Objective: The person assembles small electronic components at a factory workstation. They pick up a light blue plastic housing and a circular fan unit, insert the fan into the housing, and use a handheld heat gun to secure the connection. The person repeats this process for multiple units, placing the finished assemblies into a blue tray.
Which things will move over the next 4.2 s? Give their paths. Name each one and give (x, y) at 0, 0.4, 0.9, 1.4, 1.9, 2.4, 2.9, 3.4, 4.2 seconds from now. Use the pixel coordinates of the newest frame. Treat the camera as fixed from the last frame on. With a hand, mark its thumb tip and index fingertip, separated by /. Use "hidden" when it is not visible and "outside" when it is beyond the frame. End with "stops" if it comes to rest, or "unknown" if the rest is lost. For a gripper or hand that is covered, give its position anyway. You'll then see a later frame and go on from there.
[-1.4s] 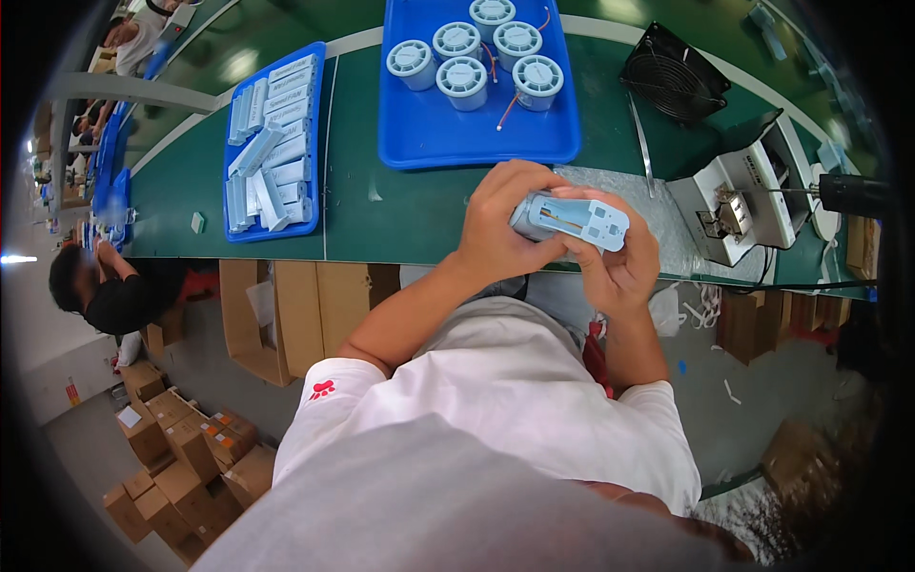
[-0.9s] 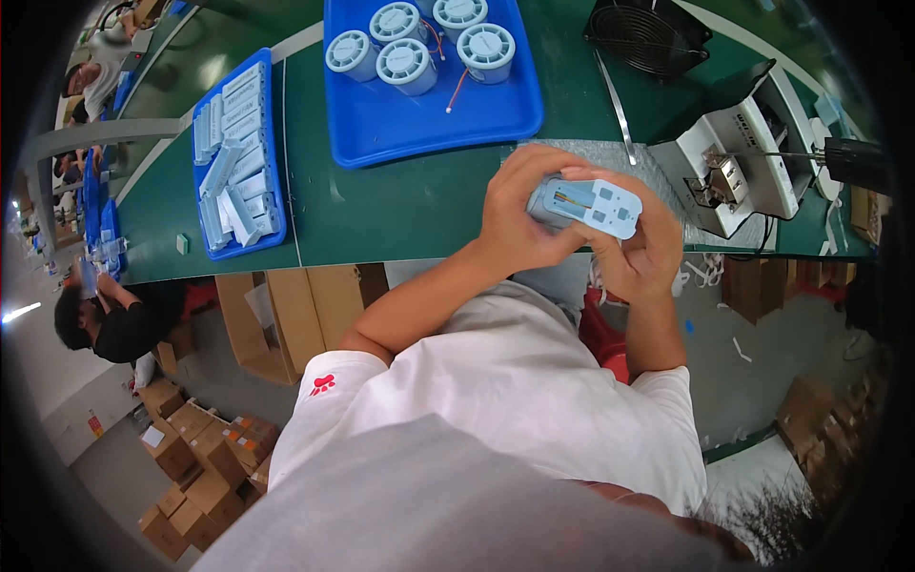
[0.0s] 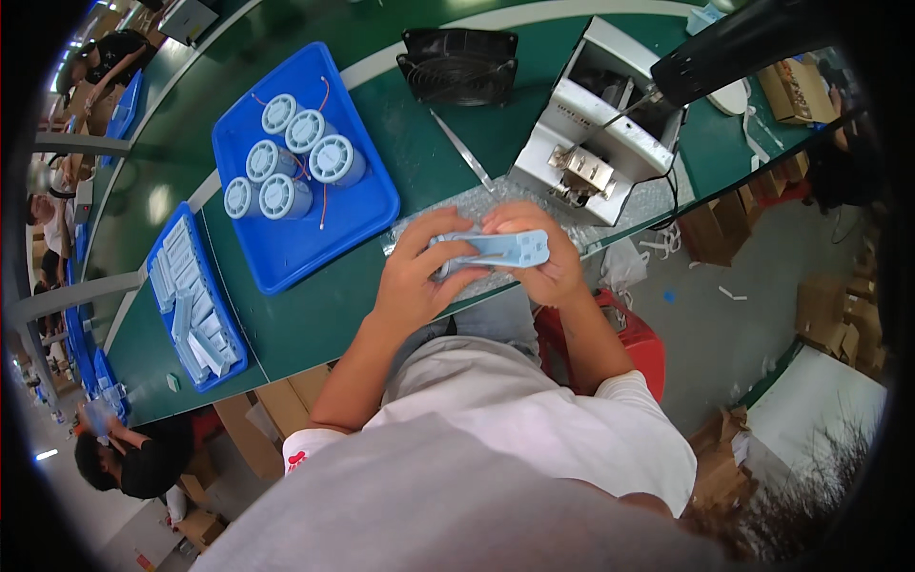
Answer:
light blue fan housing with handle: (489, 250) (487, 236) (490, 221) (496, 223) (496, 227) (502, 232) (481, 211) (495, 222) (501, 233)
black electric screwdriver: (722, 54) (722, 54) (792, 148) (747, 223) (670, 139) (682, 156) (774, 261) (742, 159) (682, 170)
left hand: (482, 276)/(472, 253) (468, 242)/(458, 240) (459, 224)/(467, 215) (460, 227)/(477, 218) (453, 228)/(477, 221) (456, 231)/(480, 224) (444, 223)/(466, 219) (454, 228)/(473, 223) (458, 232)/(475, 229)
right hand: (497, 260)/(497, 230) (573, 240)/(587, 199) unknown

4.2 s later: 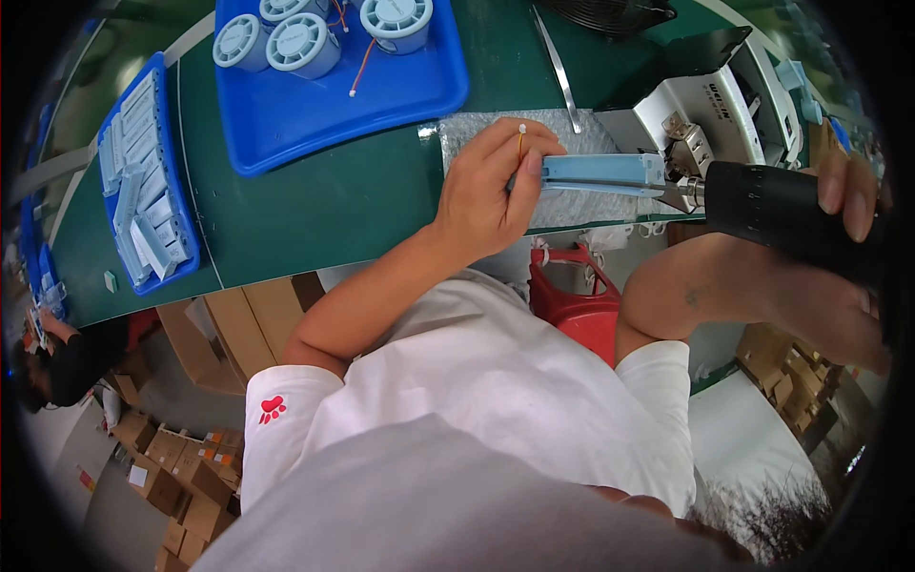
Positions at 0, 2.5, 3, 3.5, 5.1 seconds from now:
light blue fan housing with handle: (586, 173) (583, 161) (584, 164) (587, 170) outside
black electric screwdriver: (789, 212) (844, 202) (845, 203) (819, 229) hidden
left hand: (536, 152)/(554, 155) (533, 147)/(551, 150) (529, 149)/(551, 151) (533, 151)/(553, 151) outside

